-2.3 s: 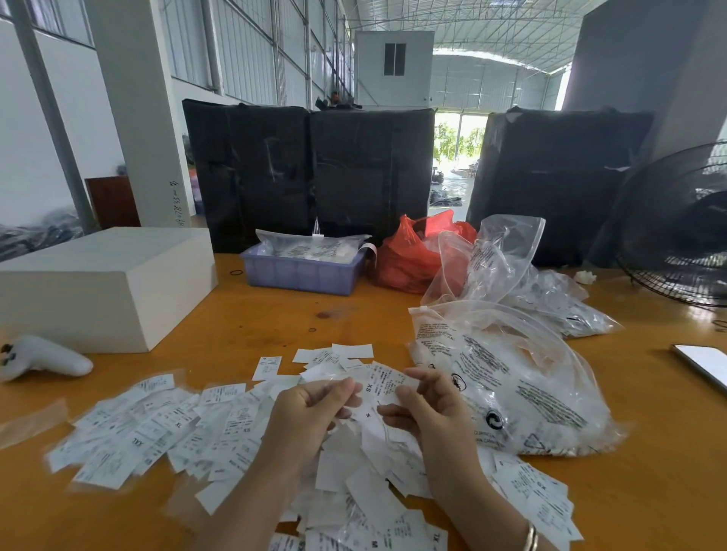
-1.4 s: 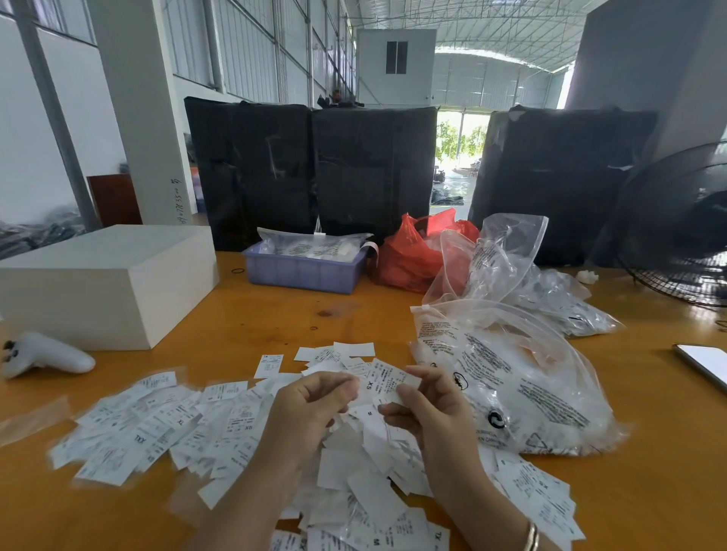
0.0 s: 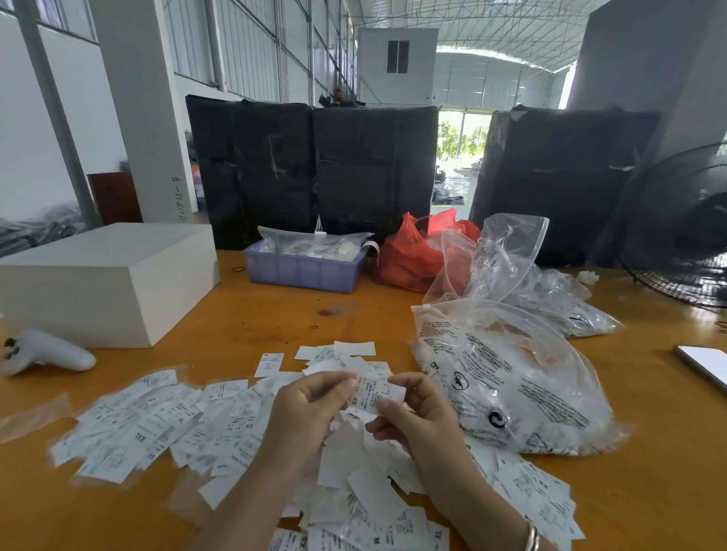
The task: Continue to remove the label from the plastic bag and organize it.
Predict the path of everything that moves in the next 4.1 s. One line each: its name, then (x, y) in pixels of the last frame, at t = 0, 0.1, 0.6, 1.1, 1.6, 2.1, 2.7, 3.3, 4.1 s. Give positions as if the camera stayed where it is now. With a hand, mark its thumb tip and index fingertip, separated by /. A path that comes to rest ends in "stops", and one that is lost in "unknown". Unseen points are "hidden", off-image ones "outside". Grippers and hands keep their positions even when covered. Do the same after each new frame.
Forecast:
white printed garment label: (377, 394) (380, 392) (400, 376) (391, 387) (378, 403) (369, 399) (353, 429) hidden hidden
small clear plastic sleeve: (341, 384) (340, 384) (341, 379) (346, 383) (360, 402) (362, 400) (353, 422) hidden hidden
left hand: (352, 376)/(355, 374) (347, 374)/(354, 373) (351, 370)/(366, 375) (359, 374)/(367, 382) (363, 383)/(369, 372) (367, 391)/(361, 380) (367, 398)/(365, 385) (262, 391)/(255, 360) (342, 396)/(352, 392)
right hand: (379, 402)/(383, 384) (380, 399)/(382, 377) (395, 382)/(393, 384) (390, 391)/(383, 389) (377, 405)/(366, 388) (390, 391)/(389, 386) (371, 401)/(355, 400) (513, 366)/(494, 344) (497, 361)/(495, 337)

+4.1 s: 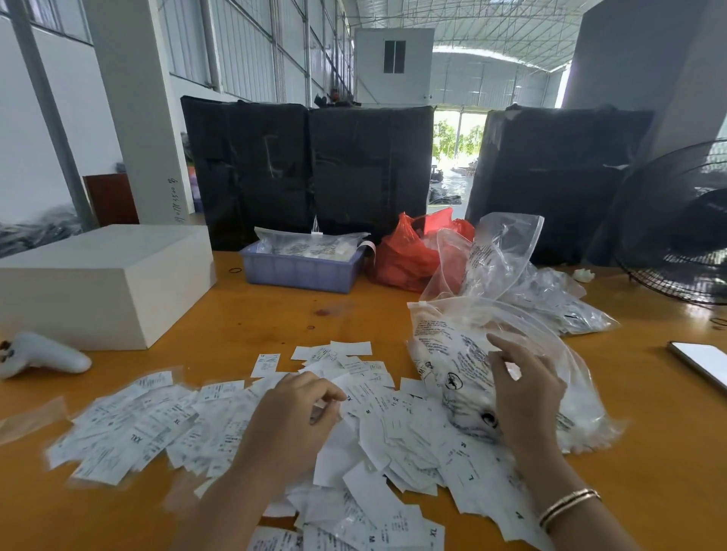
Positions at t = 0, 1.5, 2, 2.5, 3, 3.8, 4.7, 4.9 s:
white XL garment label: hidden hidden hidden (400, 372) (399, 375) (374, 394) (285, 398) hidden
small clear plastic sleeve: hidden (328, 380) (367, 387) (351, 386) (352, 384) (354, 392) (282, 393) hidden
left hand: (338, 396)/(348, 392) (314, 366)/(320, 360) (344, 380)/(349, 377) (343, 379)/(341, 369) (344, 381)/(343, 369) (341, 375)/(344, 374) (284, 370)/(284, 366) (282, 377)/(270, 358)
right hand: (492, 359)/(490, 336) (342, 381)/(350, 405) (389, 397)/(382, 391) (395, 390)/(402, 357) (409, 380)/(405, 383) (388, 397)/(382, 402) (480, 340)/(466, 325) (496, 354)/(488, 329)

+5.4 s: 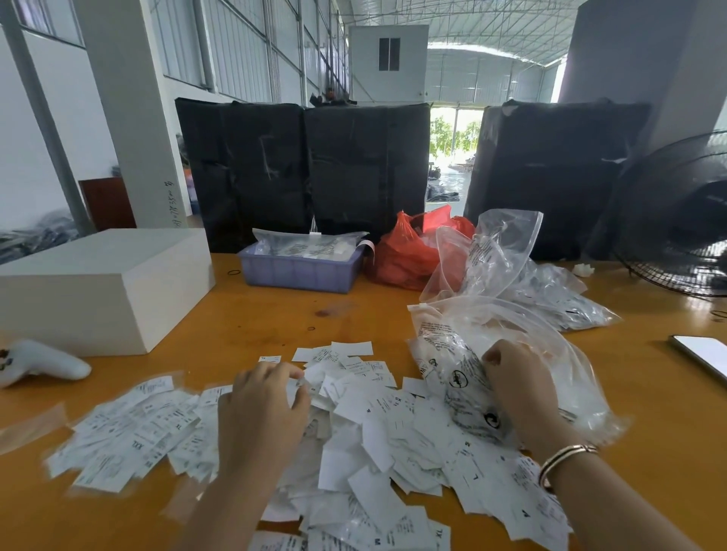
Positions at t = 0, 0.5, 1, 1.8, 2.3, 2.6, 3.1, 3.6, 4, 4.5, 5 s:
white printed garment label: hidden hidden hidden (398, 371) (380, 374) (393, 369) (407, 365) (380, 375) (388, 379) (382, 384) (383, 383)
small clear plastic sleeve: hidden (376, 371) (358, 392) (350, 383) (361, 394) (373, 399) (356, 387) (336, 369) stops
left hand: (304, 374)/(301, 366) (353, 374)/(359, 369) (350, 391)/(354, 395) (333, 376)/(338, 369) (358, 383)/(357, 386) (371, 410)/(374, 398) (357, 391)/(352, 397) (329, 376)/(337, 366) (338, 374)/(336, 368) (344, 378)/(342, 367) (341, 376)/(336, 368)
right hand: (495, 359)/(487, 357) (402, 367)/(397, 363) (370, 398)/(367, 376) (393, 374)/(389, 376) (367, 389)/(358, 385) (376, 390)/(374, 392) (395, 380)/(398, 359) (388, 386)/(390, 391) (398, 385)/(394, 368) stops

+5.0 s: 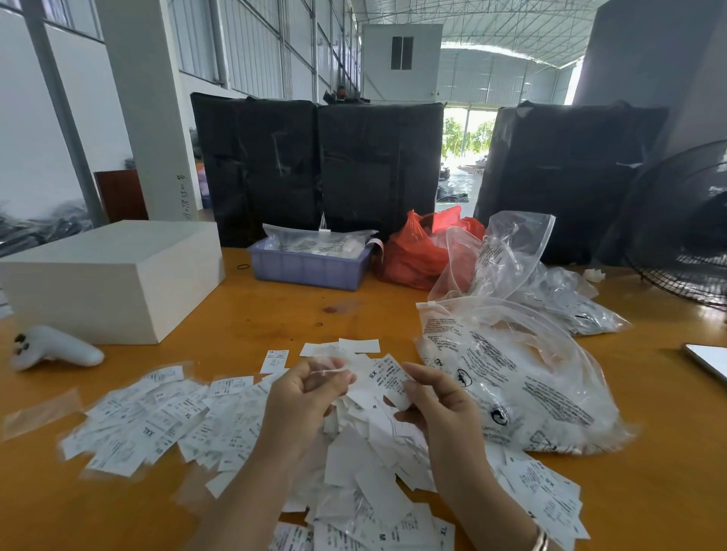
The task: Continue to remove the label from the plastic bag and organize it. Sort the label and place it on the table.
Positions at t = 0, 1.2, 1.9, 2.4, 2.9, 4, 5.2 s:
white printed garment label: (392, 381) (317, 374) hidden hidden hidden hidden hidden
small clear plastic sleeve: (344, 369) (322, 372) hidden hidden hidden hidden hidden
small clear plastic sleeve: hidden hidden hidden hidden (376, 396) (373, 388) (358, 385)
left hand: (350, 371)/(345, 364) (339, 369)/(330, 365) (302, 380)/(273, 350) (318, 371)/(305, 347) (373, 390)/(375, 373) (353, 383)/(351, 387) (337, 371)/(349, 368)
right hand: (404, 382)/(399, 369) (418, 365)/(415, 352) (514, 369)/(504, 353) (488, 342)/(486, 329) (375, 392)/(377, 405) (406, 382)/(398, 384) (407, 376)/(396, 379)

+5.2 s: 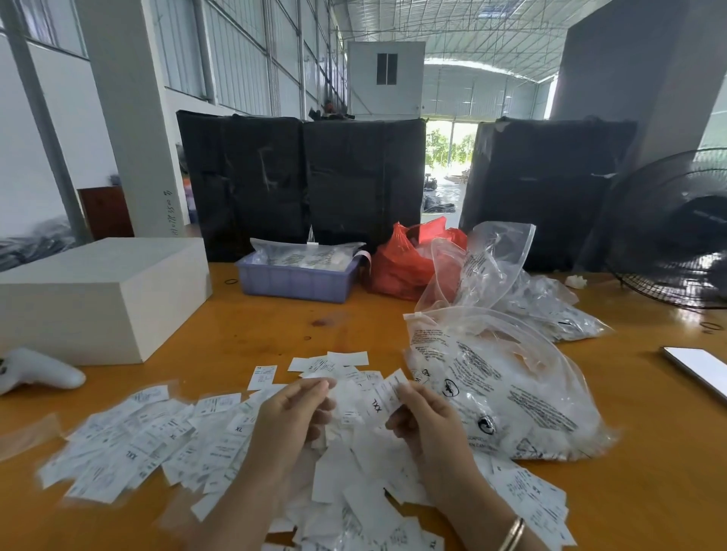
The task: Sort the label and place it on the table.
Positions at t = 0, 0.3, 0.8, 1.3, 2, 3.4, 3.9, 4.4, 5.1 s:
white XXL garment label: (387, 395) (393, 390) (377, 400) (411, 391) (388, 388) (380, 415) (370, 412) (342, 442) (259, 421)
small clear plastic sleeve: (345, 399) (352, 401) (358, 400) (352, 400) (361, 405) (368, 419) (363, 418) (344, 435) (259, 416)
left hand: (324, 385)/(336, 382) (343, 402)/(333, 383) (347, 392)/(352, 393) (342, 395)/(344, 394) (352, 404)/(360, 396) (363, 419)/(360, 425) (360, 414)/(360, 417) (353, 407)/(355, 408) (258, 381)/(255, 365)
right hand: (393, 389)/(383, 392) (404, 392)/(388, 383) (377, 395)/(365, 397) (399, 391)/(406, 363) (401, 393)/(403, 378) (384, 399)/(384, 377) (382, 403)/(381, 380) (361, 416)/(347, 410) (399, 399)/(383, 389)

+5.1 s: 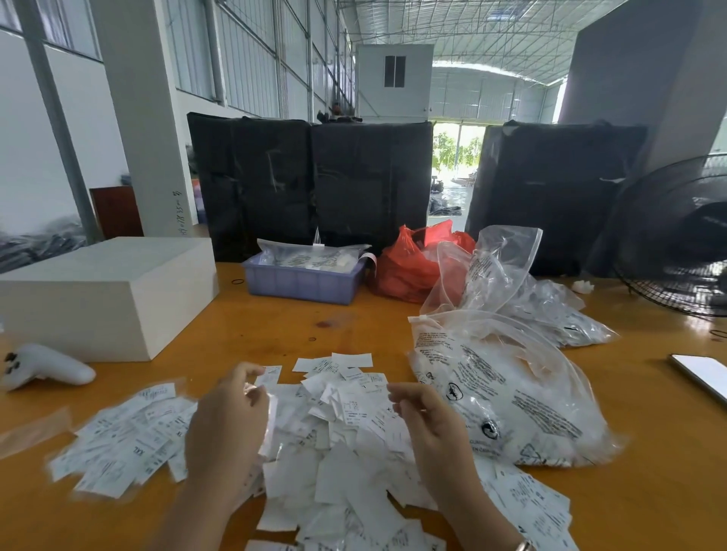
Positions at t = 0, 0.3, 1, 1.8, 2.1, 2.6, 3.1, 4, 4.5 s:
white XXL garment label: (264, 420) (258, 427) (244, 442) stops
small clear plastic sleeve: (264, 416) (258, 423) (244, 440) stops
small clear plastic sleeve: hidden hidden hidden (417, 368) (369, 409) (358, 408) (360, 393) (340, 391) (364, 403)
left hand: (263, 381)/(261, 365) (264, 394)/(261, 367) (351, 412)/(360, 406) (358, 403)/(361, 396) (369, 403)/(378, 399) (357, 418)/(354, 418) (352, 392)/(357, 388) (324, 378)/(331, 379) (349, 393)/(352, 394)
right hand: (403, 402)/(387, 392) (419, 393)/(403, 386) (492, 385)/(475, 361) (428, 365)/(417, 340) (373, 416)/(363, 392) (365, 422)/(362, 397) (373, 407)/(371, 415) (394, 395)/(384, 402) (404, 404)/(402, 405)

